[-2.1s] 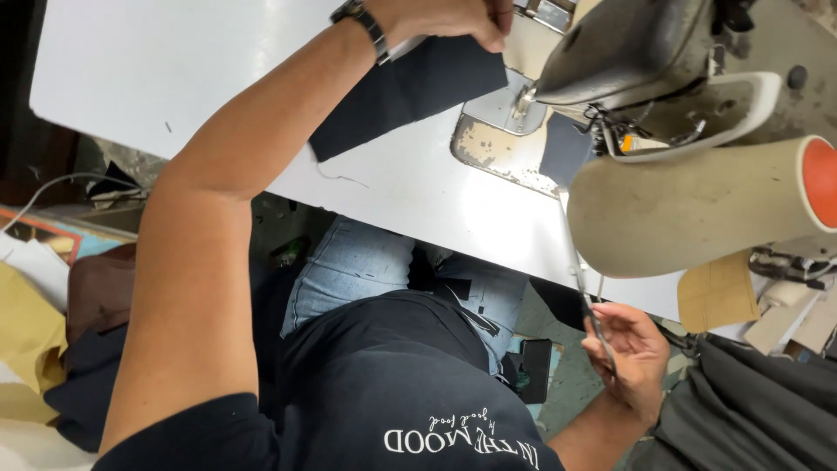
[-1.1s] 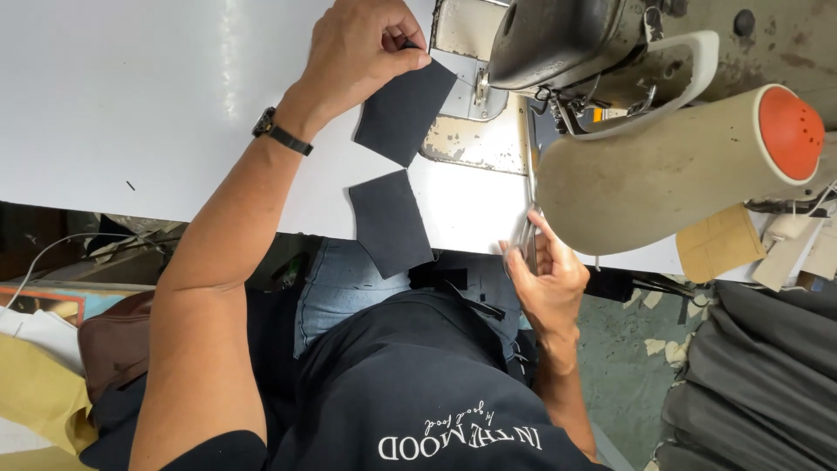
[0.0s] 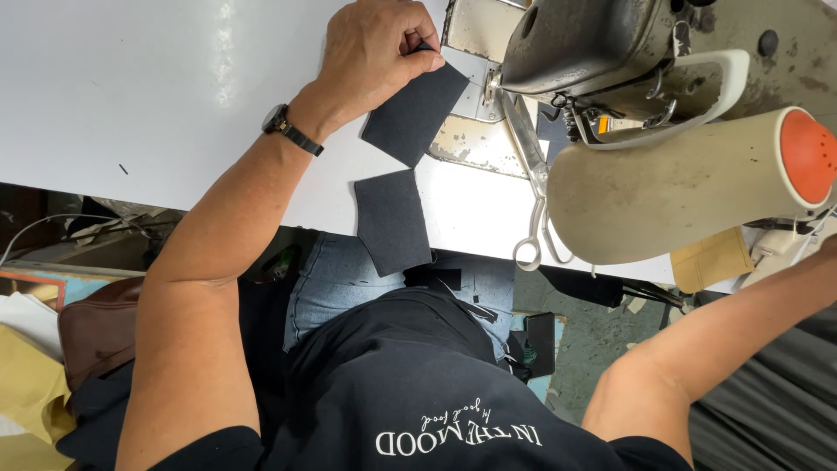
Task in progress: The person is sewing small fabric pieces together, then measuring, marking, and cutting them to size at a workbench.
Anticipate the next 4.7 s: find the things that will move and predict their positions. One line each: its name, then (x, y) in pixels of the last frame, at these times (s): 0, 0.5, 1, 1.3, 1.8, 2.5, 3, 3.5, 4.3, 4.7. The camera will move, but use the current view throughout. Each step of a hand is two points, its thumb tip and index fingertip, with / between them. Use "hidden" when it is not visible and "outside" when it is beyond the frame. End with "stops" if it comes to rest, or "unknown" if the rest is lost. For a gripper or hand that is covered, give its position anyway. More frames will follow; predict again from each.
black fabric piece: (415, 114) (408, 105) (366, 82) (363, 92) (356, 107) (366, 118) (364, 118) (335, 30) (384, 61) (382, 62)
black fabric piece: (392, 221) (393, 216) (381, 197) (384, 211) (389, 227) (382, 240) (380, 241) (352, 145) (305, 213) (311, 212)
metal tailor's scissors: (538, 183) (538, 183) (538, 183) (533, 193) (535, 187) (453, 202) (437, 193) (453, 205) (421, 203) (422, 200)
left hand: (437, 55)/(428, 57) (431, 40)/(419, 44) (386, 18)/(371, 19) (388, 30)/(372, 29) (379, 59)/(366, 58) (371, 72)/(357, 68) (370, 69)/(353, 68) (336, 28)/(310, 24) (335, 181)/(357, 117) (336, 174)/(355, 113)

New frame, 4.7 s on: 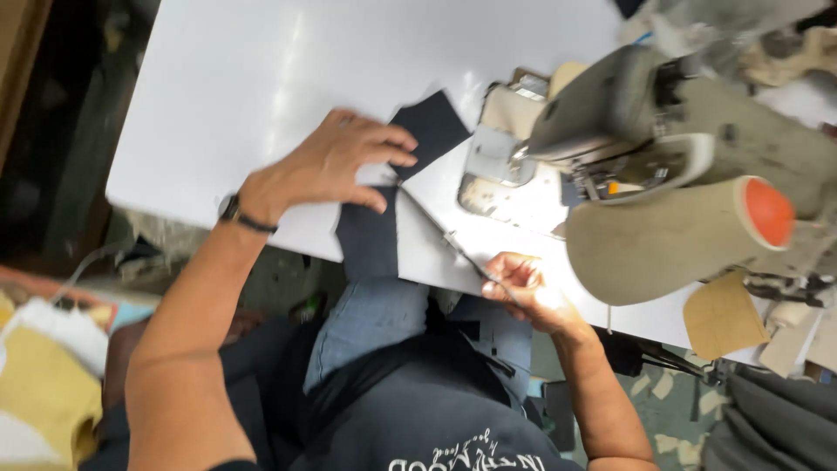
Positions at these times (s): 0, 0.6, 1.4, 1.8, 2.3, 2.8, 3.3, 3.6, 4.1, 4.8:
black fabric piece: (429, 131) (376, 57) (429, 182) (443, 183) (442, 199) stops
black fabric piece: (369, 235) (362, 165) stops
metal tailor's scissors: (454, 243) (518, 265) (602, 293) stops
left hand: (386, 213)/(407, 166) (403, 39)/outside (416, 206)/(442, 219) (424, 179)/(425, 124) (471, 223)/(475, 164) (467, 224)/(472, 167) stops
right hand: (484, 292)/(491, 286) (597, 290)/(608, 306) (476, 276)/(504, 247) (411, 282)/(448, 220) (632, 312)/(632, 303) (738, 345)/(732, 339) (624, 263)/(635, 259) (625, 271)/(630, 261) (616, 281)/(640, 272) (612, 285)/(638, 271)

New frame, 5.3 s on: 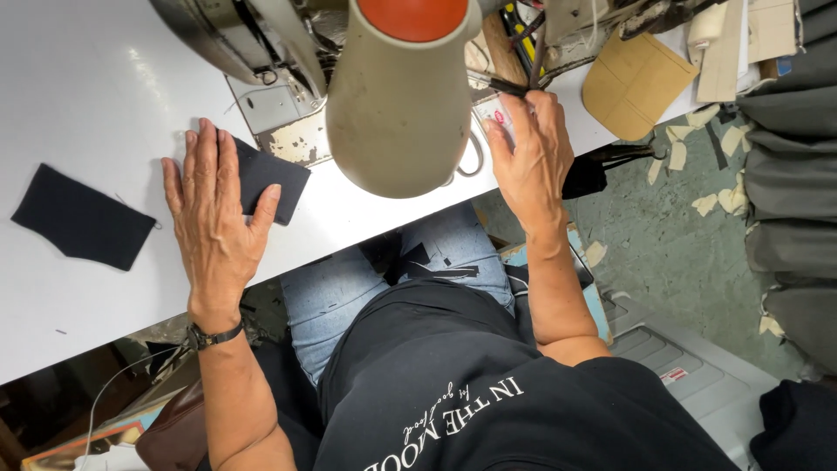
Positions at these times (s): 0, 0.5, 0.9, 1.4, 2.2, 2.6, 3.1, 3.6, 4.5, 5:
clear plastic ruler: (490, 111) (503, 75) (554, 119) (371, 290) (200, 266) (201, 282) (195, 283) (210, 304) (208, 312) (205, 313)
white tailor's chalk: hidden hidden hidden hidden hidden hidden hidden hidden (429, 189) (332, 215)
left hand: (275, 183)/(226, 131) (275, 185)/(224, 134) (279, 183)/(216, 138) (459, 262)/(478, 242) (224, 195)/(209, 172) (234, 212)/(231, 179) (231, 216)/(234, 189) (236, 237)/(240, 214) (241, 240)/(243, 221) (239, 246)/(237, 222)
right hand: (490, 121)/(503, 99) (520, 86)/(511, 78) (613, 171)/(607, 168) (487, 244)/(488, 232) (594, 116)/(607, 110) (489, 100)/(498, 85) (476, 97)/(486, 69) (494, 114)/(487, 89) (422, 182)/(421, 177) (331, 216)/(323, 204)

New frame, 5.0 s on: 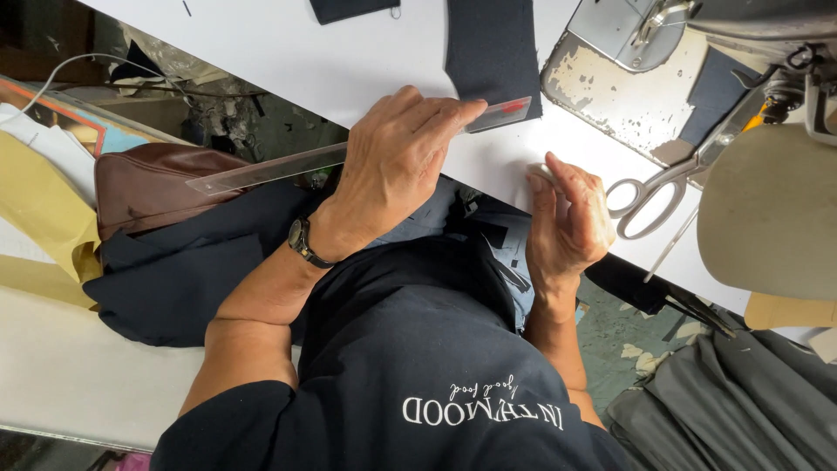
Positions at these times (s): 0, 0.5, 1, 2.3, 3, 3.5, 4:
clear plastic ruler: (358, 149) (360, 147) (360, 145) (356, 151) (354, 154) (392, 155) (390, 139)
white tailor's chalk: (541, 177) (545, 159) (551, 159) (540, 131) (530, 123) (557, 123) (588, 124)
left hand: (442, 117)/(478, 102) (451, 111)/(479, 96) (448, 110)/(478, 96) (452, 115)/(483, 96) (445, 120)/(482, 95) (491, 98)/(513, 87) (445, 89)/(525, 66)
right hand: (535, 173)/(552, 162) (545, 159)/(560, 147) (547, 157)/(565, 146) (550, 127)/(552, 110) (540, 121)/(538, 112) (532, 113)/(524, 115) (591, 122)/(621, 91)

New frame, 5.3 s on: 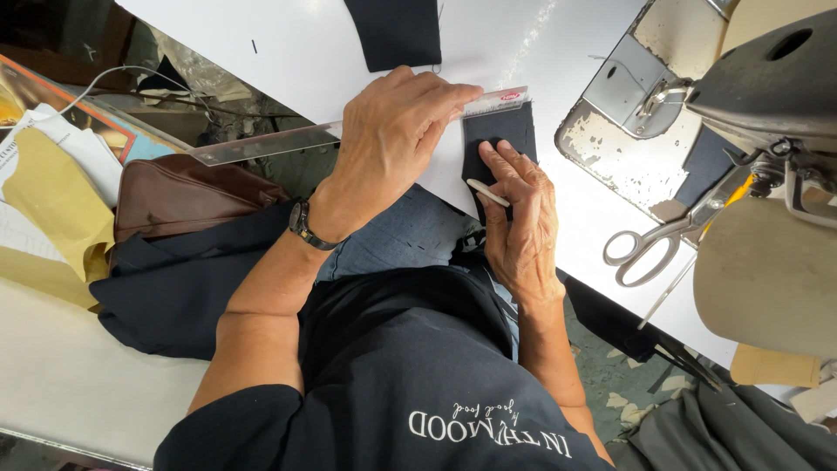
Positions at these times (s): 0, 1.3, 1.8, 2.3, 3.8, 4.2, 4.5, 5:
white tailor's chalk: (488, 192) (487, 191) (489, 189) (488, 184) (495, 167) stops
left hand: (451, 99)/(477, 91) (444, 98)/(476, 86) (445, 100)/(474, 84) (451, 85)/(474, 78) (468, 130)/(475, 121) (474, 131)/(473, 121) stops
right hand: (489, 192)/(491, 186) (486, 189)/(492, 164) (486, 189)/(491, 179) (486, 185)/(493, 184) (491, 169)/(502, 170) stops

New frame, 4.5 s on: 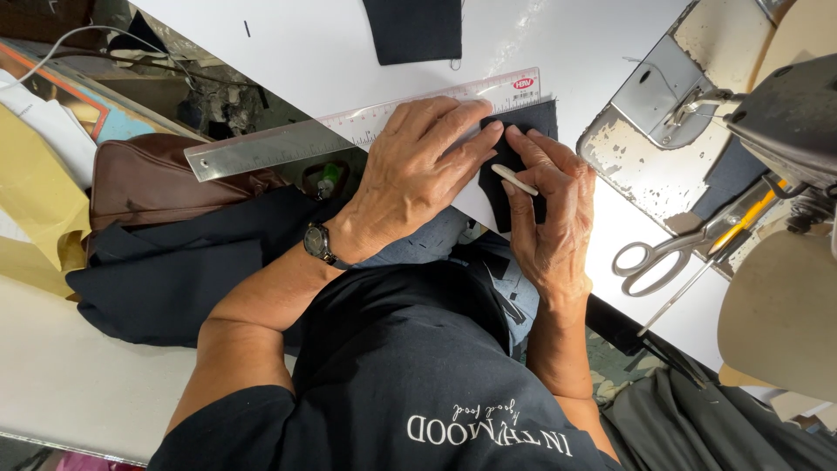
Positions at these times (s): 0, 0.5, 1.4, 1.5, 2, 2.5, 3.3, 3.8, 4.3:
white tailor's chalk: (514, 179) (518, 178) (518, 178) (517, 178) (517, 179) (562, 136) (560, 114) stops
left hand: (492, 137)/(495, 128) (498, 138)/(496, 129) (493, 135)/(496, 128) (491, 135)/(494, 128) (483, 142)/(526, 113) (479, 138)/(525, 109) (481, 137)/(522, 110) (477, 137)/(522, 112) (485, 135)/(530, 108)
right hand: (510, 180)/(519, 181) (514, 178)/(521, 178) (514, 177)/(523, 180) (514, 177)/(523, 180) (516, 178)/(524, 178) (566, 133)/(576, 130) (563, 105)/(563, 95) (564, 99)/(563, 91) (554, 98)/(556, 93)

